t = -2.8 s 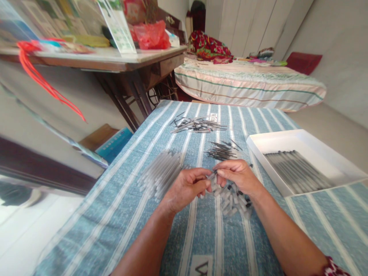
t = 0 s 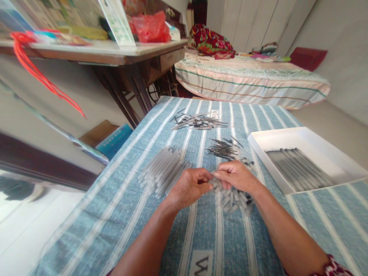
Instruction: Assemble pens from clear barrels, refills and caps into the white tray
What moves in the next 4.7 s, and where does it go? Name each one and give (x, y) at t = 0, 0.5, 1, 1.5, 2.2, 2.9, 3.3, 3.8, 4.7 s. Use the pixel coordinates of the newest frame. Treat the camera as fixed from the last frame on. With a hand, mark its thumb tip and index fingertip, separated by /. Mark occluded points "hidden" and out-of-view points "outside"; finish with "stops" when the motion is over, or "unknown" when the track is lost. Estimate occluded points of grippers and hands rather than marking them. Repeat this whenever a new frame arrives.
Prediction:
clear pen barrel: (204, 179) (203, 179) (203, 179) (204, 180) (206, 180) (201, 174) (197, 169) (194, 167) (193, 166)
black pen end plug: (213, 173) (213, 173) (215, 172) (213, 174) (217, 171) (210, 160) (196, 152) (185, 149) (181, 149)
left hand: (213, 187)/(212, 187) (213, 186)/(212, 185) (212, 187)/(211, 186) (211, 187)/(212, 186) (210, 182)/(210, 188) (208, 175)/(204, 179) (204, 166)/(198, 169) (198, 161)/(196, 165) (196, 160)/(195, 163)
right hand: (213, 174)/(222, 183) (213, 177)/(219, 182) (215, 171)/(226, 184) (214, 177)/(220, 182) (217, 172)/(224, 179) (226, 164)/(231, 168) (229, 166)/(233, 169) (231, 162)/(230, 163) (226, 165)/(225, 167)

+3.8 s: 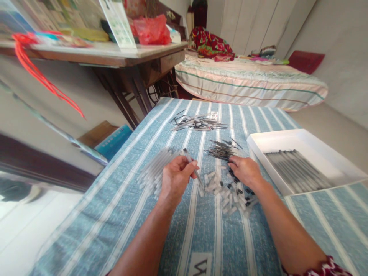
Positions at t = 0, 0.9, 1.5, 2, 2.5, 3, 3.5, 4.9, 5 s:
black pen end plug: (185, 150) (181, 150) (181, 150) (181, 151) (180, 151) (170, 151) (172, 152) (168, 159) (169, 158)
translucent pen cap: hidden hidden hidden hidden (223, 169) (213, 176) (213, 176) (212, 171) (212, 170)
left hand: (198, 162)/(196, 166) (196, 161)/(195, 165) (196, 161)/(194, 165) (196, 161)/(195, 165) (195, 160)/(194, 163) (188, 157)/(186, 158) (191, 158)/(189, 160) (193, 162)/(191, 165) (192, 162)/(190, 165)
right hand: (231, 164)/(230, 165) (226, 167)/(224, 169) (225, 169)/(224, 170) (224, 169)/(222, 167) (223, 169)/(222, 171) (213, 178)/(211, 180) (211, 176)/(210, 177) (212, 173)/(211, 177) (212, 173)/(211, 177)

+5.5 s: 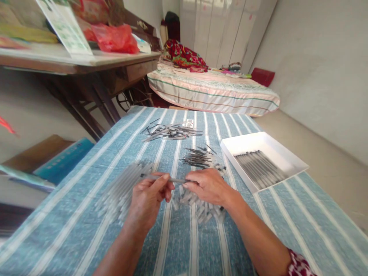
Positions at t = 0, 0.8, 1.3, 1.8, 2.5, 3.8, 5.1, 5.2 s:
clear pen barrel: (169, 180) (177, 180) (246, 150) (271, 163) (271, 163) hidden hidden hidden
black pen end plug: (142, 176) (156, 176) (234, 139) hidden hidden hidden hidden hidden
clear pen barrel: hidden hidden hidden hidden hidden (147, 181) (169, 183) (170, 183)
left hand: (171, 177)/(170, 180) (173, 177)/(174, 179) (177, 179)/(176, 179) (179, 181)/(178, 181) (176, 180)/(175, 182) (159, 190)/(160, 191) (169, 185)/(169, 189) (169, 185)/(170, 188)
right hand: (185, 185)/(190, 190) (189, 186)/(195, 191) (253, 155)/(253, 158) (276, 164)/(277, 168) (272, 163)/(274, 166) (186, 189)/(187, 192) (204, 171)/(202, 173) (204, 171)/(202, 173)

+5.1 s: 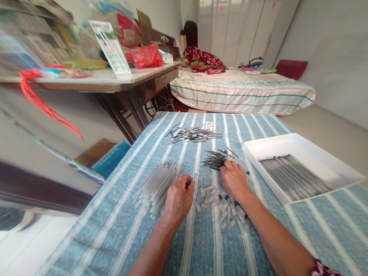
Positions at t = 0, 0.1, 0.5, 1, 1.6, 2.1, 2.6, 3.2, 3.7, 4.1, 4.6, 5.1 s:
clear pen barrel: (193, 182) (193, 182) (195, 181) (194, 183) (194, 187) (195, 188) (193, 180) (193, 182) (195, 185) (196, 187) (197, 187) (198, 190)
black ink refill: hidden hidden hidden (213, 171) (208, 176) (202, 182) hidden hidden hidden hidden hidden hidden
black pen end plug: hidden hidden hidden hidden hidden hidden hidden hidden hidden (227, 182) (218, 180) (214, 177)
left hand: (192, 184)/(193, 187) (193, 184)/(194, 187) (194, 184)/(194, 188) (194, 186)/(194, 189) (196, 189)/(197, 192) (202, 192)/(204, 188) (198, 182)/(197, 179) (199, 185)/(200, 170) (201, 187)/(203, 176) (204, 189)/(206, 177) (206, 191)/(208, 180) (206, 195)/(210, 182)
right hand: (225, 172)/(223, 174) (225, 173)/(224, 175) (225, 173)/(223, 174) (222, 171)/(218, 171) (218, 171)/(214, 174) (211, 178)/(203, 178) (210, 185)/(209, 185) (225, 176)/(224, 180) (230, 183)/(231, 185) (229, 187)/(231, 187) (217, 180)/(219, 182) (214, 176)/(212, 176)

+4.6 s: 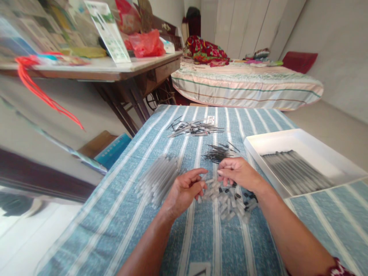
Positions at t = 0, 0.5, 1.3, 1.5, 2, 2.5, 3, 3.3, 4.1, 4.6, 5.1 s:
clear pen barrel: (197, 179) (198, 182) (199, 183) (199, 183) (201, 185) stops
black pen end plug: (219, 173) (215, 170) (213, 173) (213, 175) (213, 178) (212, 179) (210, 179) stops
left hand: (206, 183)/(208, 173) (206, 187)/(211, 175) (208, 187)/(212, 176) (209, 188)/(212, 175) (210, 191)/(213, 182) (210, 191)/(214, 182) (209, 192)/(214, 189) stops
right hand: (218, 172)/(219, 175) (215, 168)/(213, 169) (214, 170)/(214, 173) (212, 172)/(214, 176) (212, 175)/(213, 178) (212, 175)/(215, 180) (208, 179)/(212, 182) (207, 178)/(211, 183) (208, 179)/(219, 190) (208, 177)/(215, 187) (207, 178)/(219, 191)

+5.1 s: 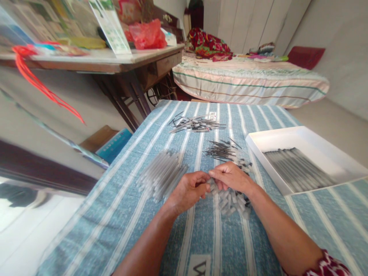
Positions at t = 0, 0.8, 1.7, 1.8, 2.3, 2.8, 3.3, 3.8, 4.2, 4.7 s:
clear pen barrel: (201, 182) (201, 183) (201, 183) (201, 183) (202, 183) (202, 182) (200, 177) (196, 175) (190, 170) (191, 170)
black pen end plug: (210, 176) (211, 176) (210, 177) (210, 177) (211, 175) (213, 174) (205, 165) (192, 157) (176, 152) (177, 152)
translucent pen cap: hidden hidden hidden hidden hidden hidden (218, 187) (215, 187) (208, 192) (206, 192)
left hand: (209, 187)/(213, 184) (210, 187)/(213, 185) (209, 187)/(212, 187) (209, 185)/(213, 186) (208, 186)/(210, 189) (206, 184)/(207, 186) (205, 177)/(201, 183) (200, 168)/(197, 176) (188, 160)/(189, 166) (190, 162)/(191, 168)
right hand: (208, 174)/(220, 186) (209, 175)/(216, 184) (208, 176)/(219, 185) (208, 176)/(219, 185) (210, 174)/(221, 184) (216, 175)/(225, 181) (220, 191)/(222, 190) (220, 188)/(220, 190) (214, 196)/(215, 196) (211, 195)/(214, 194)

